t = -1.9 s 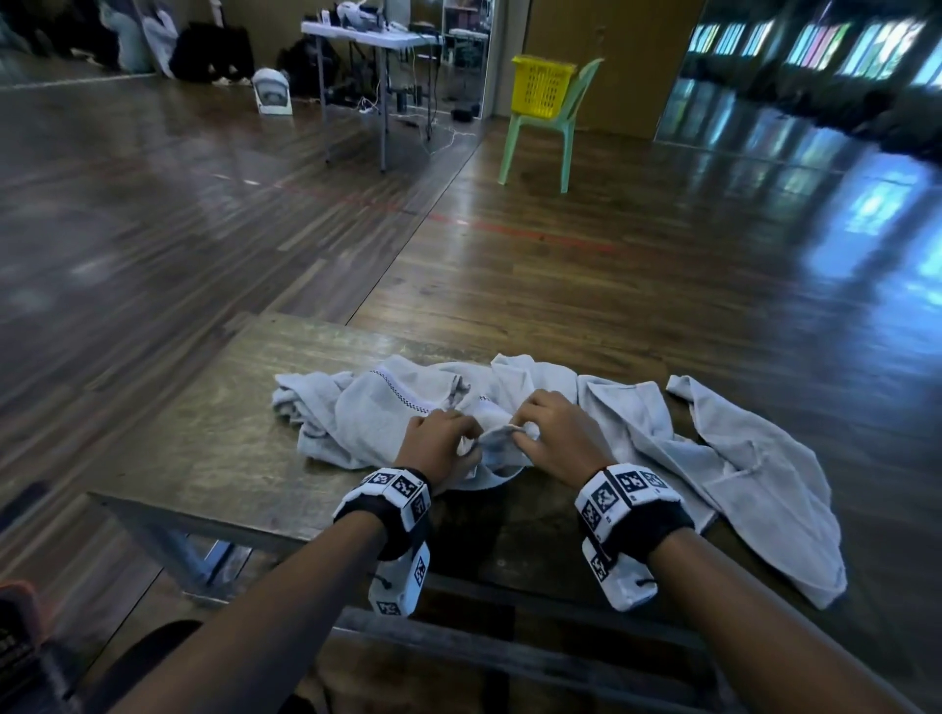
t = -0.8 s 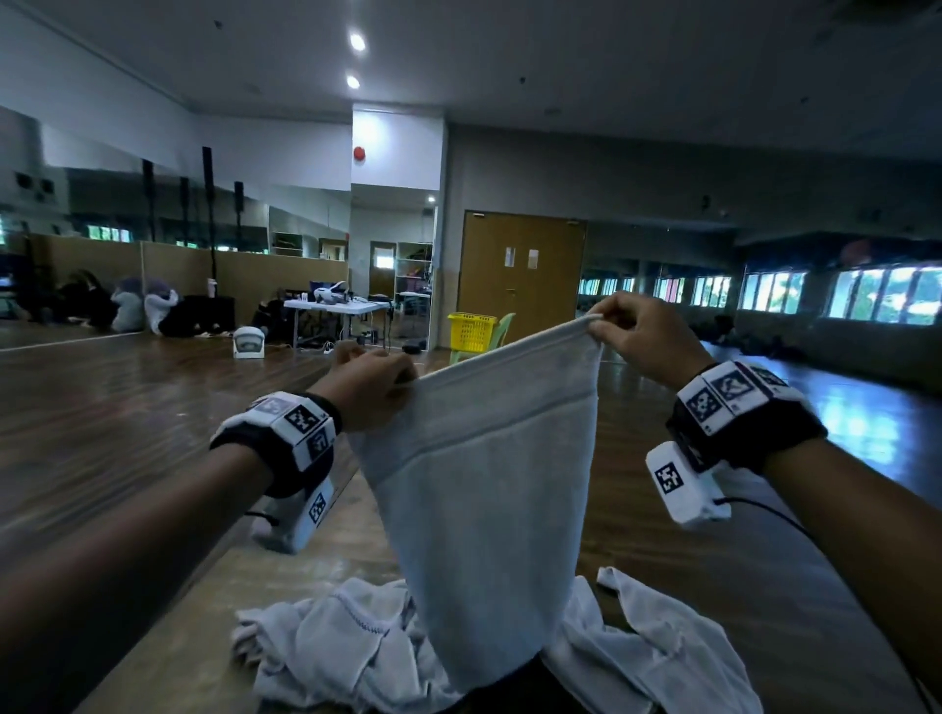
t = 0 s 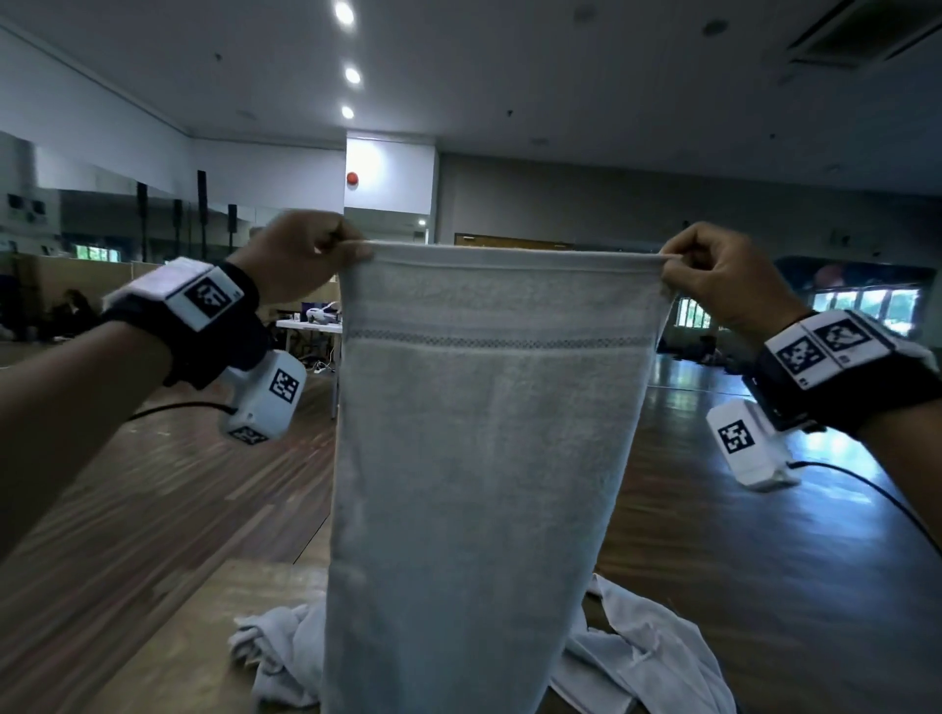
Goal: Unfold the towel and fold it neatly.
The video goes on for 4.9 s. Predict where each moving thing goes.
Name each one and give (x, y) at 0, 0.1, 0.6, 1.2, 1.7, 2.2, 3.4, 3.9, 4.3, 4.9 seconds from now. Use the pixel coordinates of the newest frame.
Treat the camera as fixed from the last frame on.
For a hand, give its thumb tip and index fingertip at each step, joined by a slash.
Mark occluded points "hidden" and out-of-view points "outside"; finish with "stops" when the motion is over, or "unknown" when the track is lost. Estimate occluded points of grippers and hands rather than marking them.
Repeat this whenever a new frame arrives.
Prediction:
white towel with checkered stripe: (478, 515) (472, 501) (483, 565) (453, 641) (445, 704) (453, 676) (451, 691) (450, 699) (453, 710) outside
left hand: (369, 253)/(362, 260) (366, 237)/(361, 239) (377, 348)/(376, 346) (367, 528)/(373, 527) outside (354, 702)/(360, 710) outside outside outside (374, 597)/(379, 594)
right hand: (662, 268)/(657, 262) (661, 262)/(654, 251) (597, 369)/(593, 367) (570, 535)/(564, 533) outside outside outside outside outside (645, 627)/(635, 619)

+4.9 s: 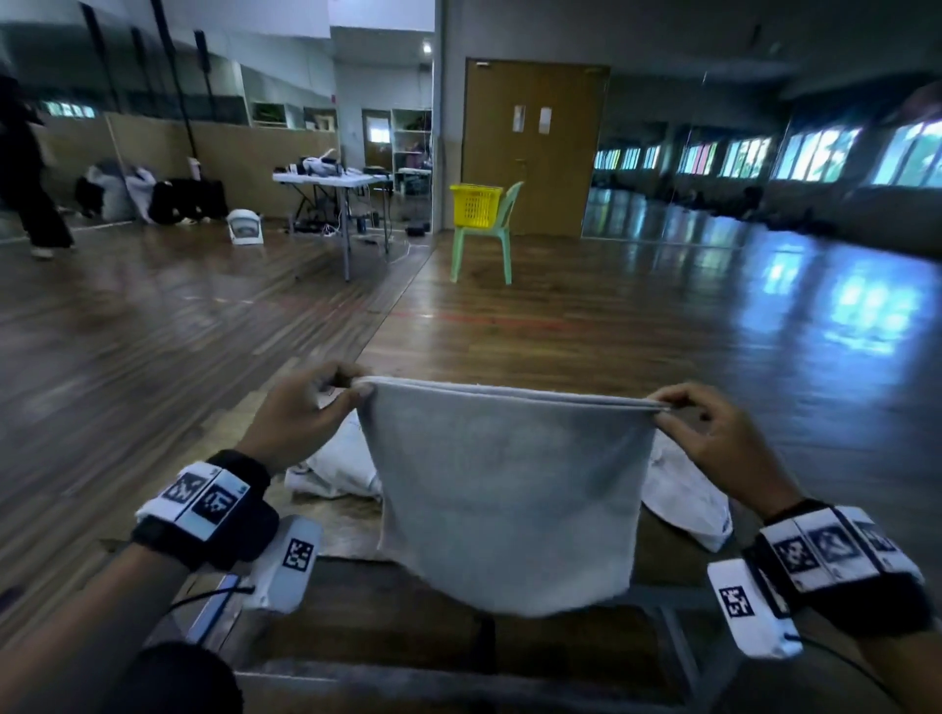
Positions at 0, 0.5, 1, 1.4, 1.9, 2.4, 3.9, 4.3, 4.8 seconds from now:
white towel with checkered stripe: (508, 493) (490, 506) (472, 527) (473, 534) (472, 532) (475, 533) (472, 517) stops
left hand: (370, 387)/(374, 384) (371, 400)/(373, 407) (378, 489)/(380, 486) (383, 544)/(376, 533) (479, 571)/(473, 544) (476, 566)/(474, 537) (379, 527)/(381, 527) (372, 536)/(375, 539) (356, 576)/(372, 546)
right hand: (658, 420)/(650, 409) (616, 423)/(610, 414) (573, 495)/(568, 488) (580, 538)/(580, 526) (561, 550)/(562, 551) (586, 542)/(593, 560) (578, 542)/(568, 531) (575, 570)/(563, 553) (574, 587)/(560, 559)

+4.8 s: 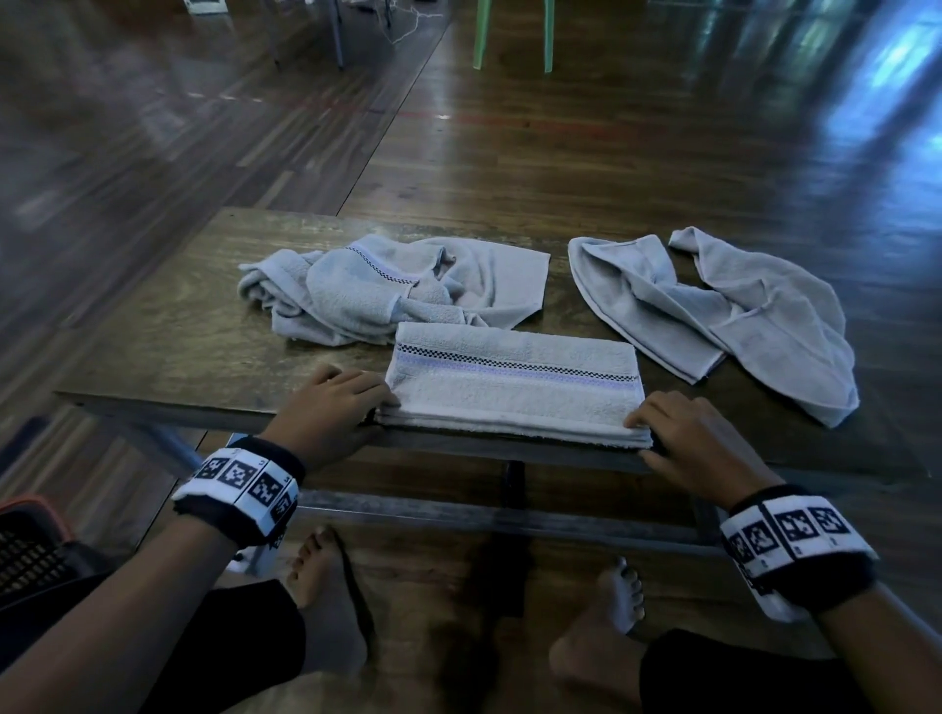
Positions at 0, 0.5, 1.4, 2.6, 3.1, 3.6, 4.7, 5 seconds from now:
white towel with checkered stripe: (515, 383) (529, 400) (517, 416) (505, 383) (492, 381) (491, 383) (452, 388) (426, 382)
left hand: (374, 442)/(392, 410) (362, 370)/(367, 355) (402, 330)/(406, 322) (450, 365)/(438, 329) (605, 439)/(594, 430) (599, 474)/(594, 433) (437, 408)/(427, 413) (357, 393)/(346, 408)
right hand: (644, 463)/(629, 432) (695, 392)/(689, 392) (648, 346)/(643, 339) (576, 381)/(586, 345) (627, 344)/(617, 342) (618, 350)/(615, 343) (535, 324)/(518, 308) (429, 307)/(427, 302)

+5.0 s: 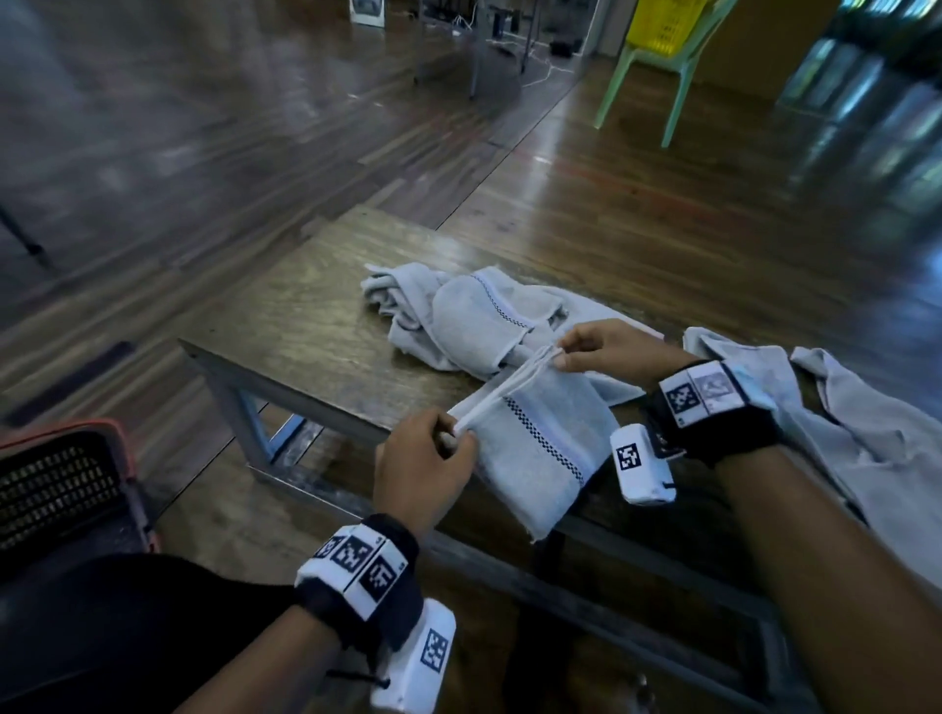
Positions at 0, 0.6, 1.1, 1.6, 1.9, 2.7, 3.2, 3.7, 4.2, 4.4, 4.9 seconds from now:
white towel with checkered stripe: (537, 442) (592, 496) (626, 512) (623, 503) (620, 500) (622, 499) (633, 500) (628, 483) (620, 483) (625, 488) (631, 545)
left hand: (470, 434)/(455, 446) (526, 442)/(512, 448) (576, 440)/(561, 436) (563, 427)/(552, 427) (568, 421)/(555, 420) (575, 416)/(581, 418) (625, 469)/(610, 453) (613, 459)/(604, 413) (577, 445)/(549, 451) (583, 455)/(551, 463) (576, 486)/(572, 502)
right hand: (556, 365)/(553, 359) (618, 445)/(632, 454) (675, 468)/(683, 465) (666, 444)/(678, 451) (664, 452)/(668, 436) (668, 444)/(671, 445) (664, 464)/(660, 455) (658, 464)/(671, 429) (670, 468)/(677, 489) (671, 472)/(691, 505) (687, 535)/(680, 536)

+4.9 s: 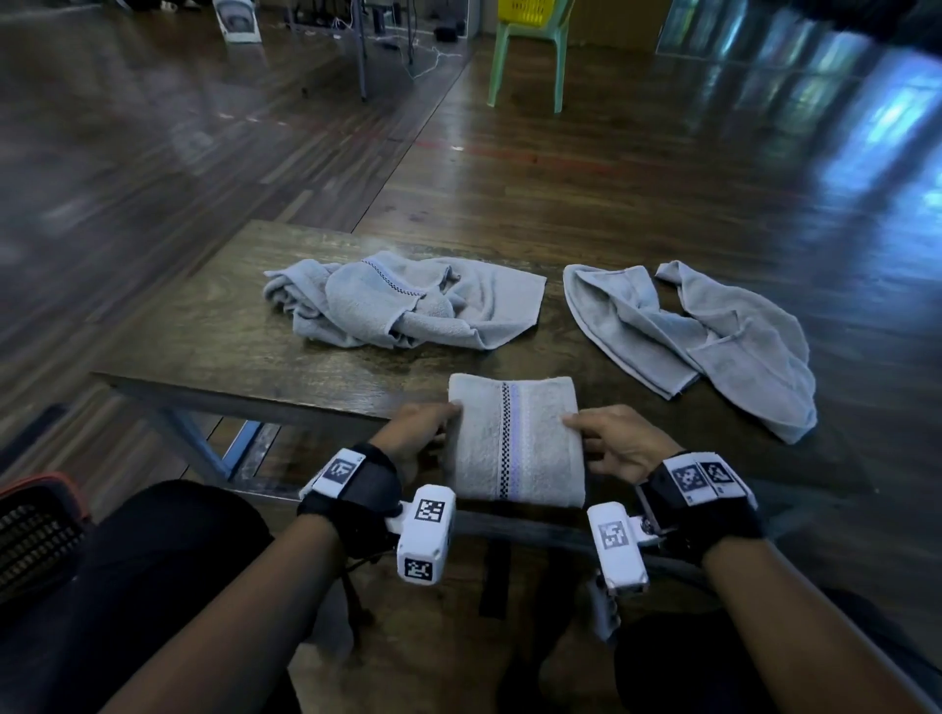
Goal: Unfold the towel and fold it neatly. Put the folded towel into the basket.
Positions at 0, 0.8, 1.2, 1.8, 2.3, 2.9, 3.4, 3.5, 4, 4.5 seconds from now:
white towel with checkered stripe: (514, 440) (456, 421) (63, 466) outside (21, 625) (40, 610) (48, 614) stops
left hand: (464, 406)/(462, 420) (367, 381)/(372, 387) outside outside outside (10, 624)/outside (28, 644)/(2, 628) (14, 660)/(11, 661) outside outside
right hand: (559, 423)/(556, 425) (540, 373)/(526, 371) (150, 376)/(133, 384) outside (57, 581)/(56, 588) (66, 594)/(55, 564) (69, 614)/(70, 586) (57, 621)/(76, 606) outside (87, 272)/(142, 255)

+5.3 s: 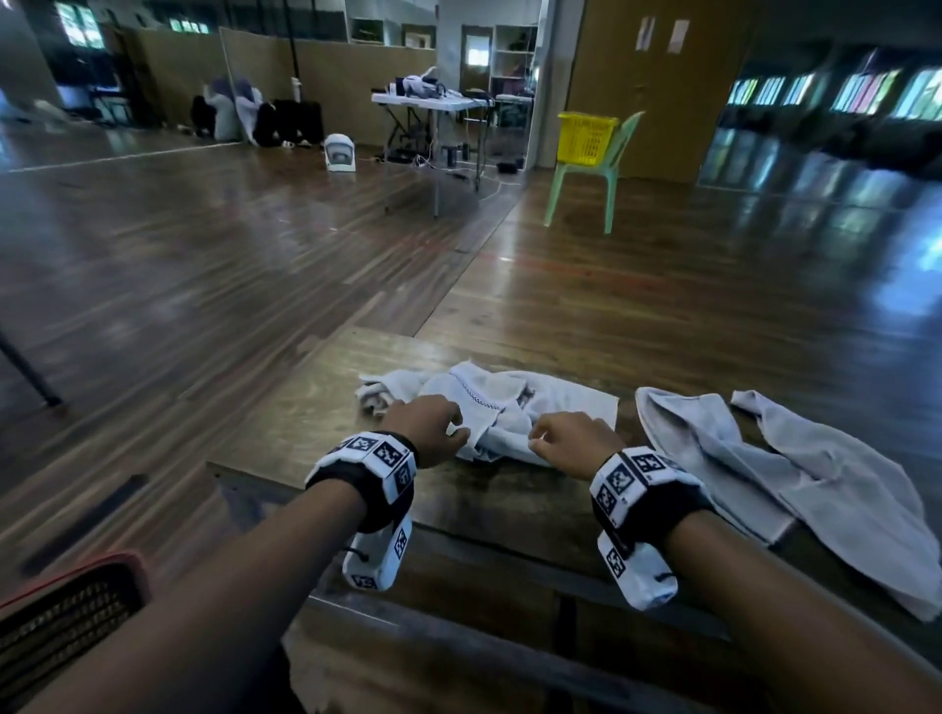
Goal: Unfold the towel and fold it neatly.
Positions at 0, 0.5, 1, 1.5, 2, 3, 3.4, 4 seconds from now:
white towel with checkered stripe: (500, 409) (491, 399) (491, 395) (605, 329) (745, 249) (892, 358) outside outside
left hand: (469, 428)/(457, 420) (479, 436)/(460, 425) (462, 350)/(462, 351) (608, 37)/(601, 40) outside outside outside outside
right hand: (531, 439)/(535, 444) (496, 416)/(484, 412) (515, 349)/(514, 353) (740, 99)/(728, 89) outside outside outside outside

